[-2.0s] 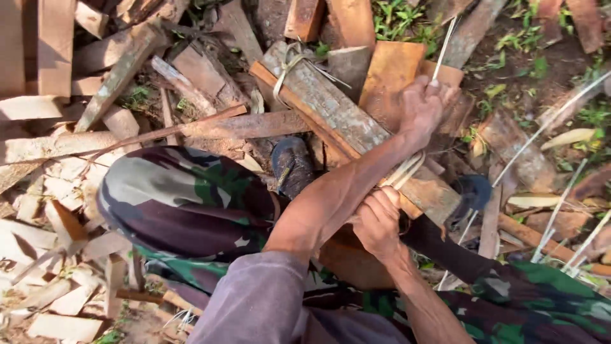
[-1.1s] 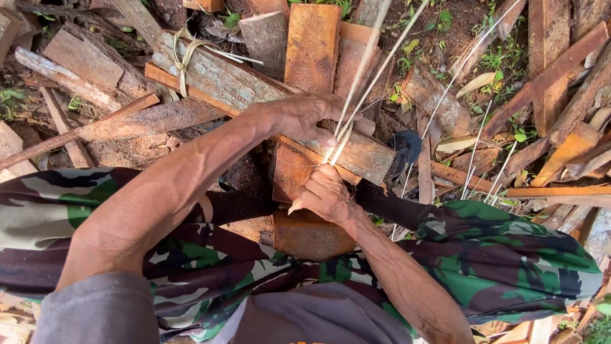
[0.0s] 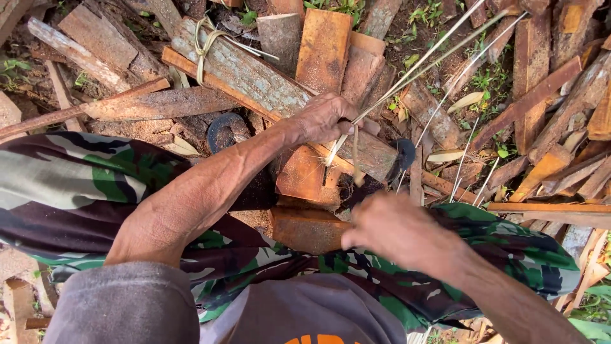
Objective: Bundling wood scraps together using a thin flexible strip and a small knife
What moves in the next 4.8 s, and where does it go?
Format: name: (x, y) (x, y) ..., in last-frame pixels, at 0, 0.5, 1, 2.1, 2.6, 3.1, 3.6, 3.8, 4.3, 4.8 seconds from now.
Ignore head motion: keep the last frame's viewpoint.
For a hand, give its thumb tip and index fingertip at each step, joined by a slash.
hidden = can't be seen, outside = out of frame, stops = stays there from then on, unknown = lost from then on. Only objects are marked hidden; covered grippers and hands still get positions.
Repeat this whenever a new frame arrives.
thin pale binding strip: (355, 122) (361, 123) (359, 114) (361, 121) (360, 115) (353, 130) (357, 114) (363, 114) (363, 132) (377, 158)
left hand: (353, 132)/(359, 128) (351, 129)/(356, 127) (357, 132)/(361, 121) (355, 130)/(363, 121) (356, 133)/(363, 125) (356, 122)/(356, 128) (368, 128)/(365, 92) (360, 125)/(362, 113) (354, 120)/(363, 127) (377, 158)/(359, 149)
right hand: (344, 243)/(368, 239) (388, 125)/(399, 117) (403, 96)/(401, 90) (410, 127)/(416, 135) (391, 88)/(385, 92) (374, 177)/(383, 185) (375, 105)/(375, 110) (391, 114)/(389, 122) (371, 176)/(367, 169) (429, 159)/(379, 157)

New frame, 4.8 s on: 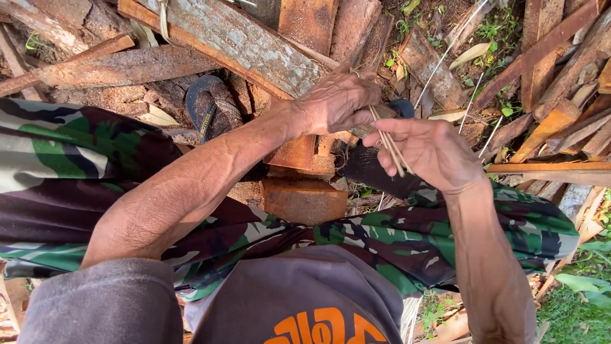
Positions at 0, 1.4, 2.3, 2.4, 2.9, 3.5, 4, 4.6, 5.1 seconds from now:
thin pale binding strip: (380, 126) (328, 122) (351, 83) (351, 84) (343, 86) (344, 83) (340, 94) stops
left hand: (379, 127)/(359, 117) (350, 104)/(377, 101) (340, 92)/(351, 78) (341, 92)/(352, 76) (338, 88)/(356, 73) (335, 91)/(363, 80) (333, 91)/(360, 76) (340, 91)/(358, 78) (332, 82)/(337, 80)
right hand: (439, 125)/(383, 125) (344, 133)/(340, 125) (366, 108)/(369, 108) (366, 113)/(369, 112) (347, 121)/(344, 102) (350, 113)/(342, 106) (345, 111)/(363, 108) (348, 105)/(360, 108) (343, 117)/(351, 109)

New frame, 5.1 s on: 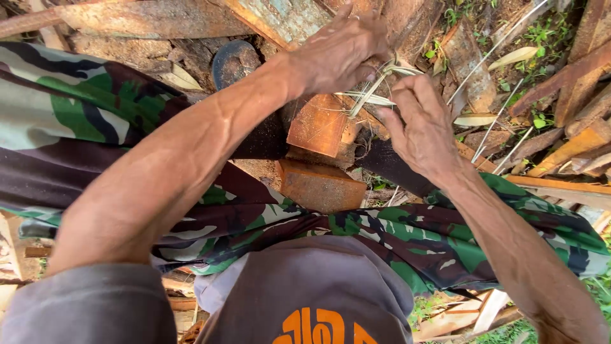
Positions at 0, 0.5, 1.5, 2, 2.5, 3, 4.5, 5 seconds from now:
bundle of wood slats: (304, 21) (304, 21) (304, 21) (304, 21) (304, 21) (304, 21) (335, 32) (335, 24)
thin pale binding strip: (380, 81) (380, 80) (376, 79) (377, 81) (378, 84) (388, 77) (409, 58) (379, 81)
left hand: (374, 68)/(379, 67) (337, 85)/(354, 82) (335, 87)/(342, 68) (336, 88)/(353, 66) (323, 100)/(323, 99) (312, 96)/(309, 107) (398, 40)/(402, 37) unknown
right hand: (381, 110)/(391, 102) (401, 94)/(390, 95) (410, 89)/(406, 83) (408, 99)/(406, 88) (388, 91)/(408, 113) (342, 107)/(342, 96) (373, 97)/(417, 69) (371, 62)/(407, 48)

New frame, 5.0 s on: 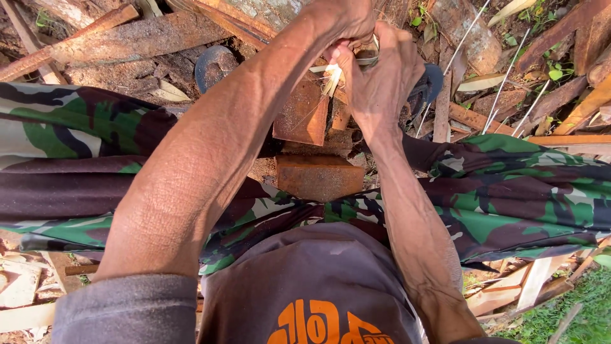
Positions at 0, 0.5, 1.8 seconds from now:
bundle of wood slats: (272, 17) (292, 39) (274, 36)
thin pale binding strip: (344, 65) (346, 47) (346, 77)
right hand: (330, 47)/(366, 26) (336, 48)/(366, 19) (394, 58)/(388, 53)

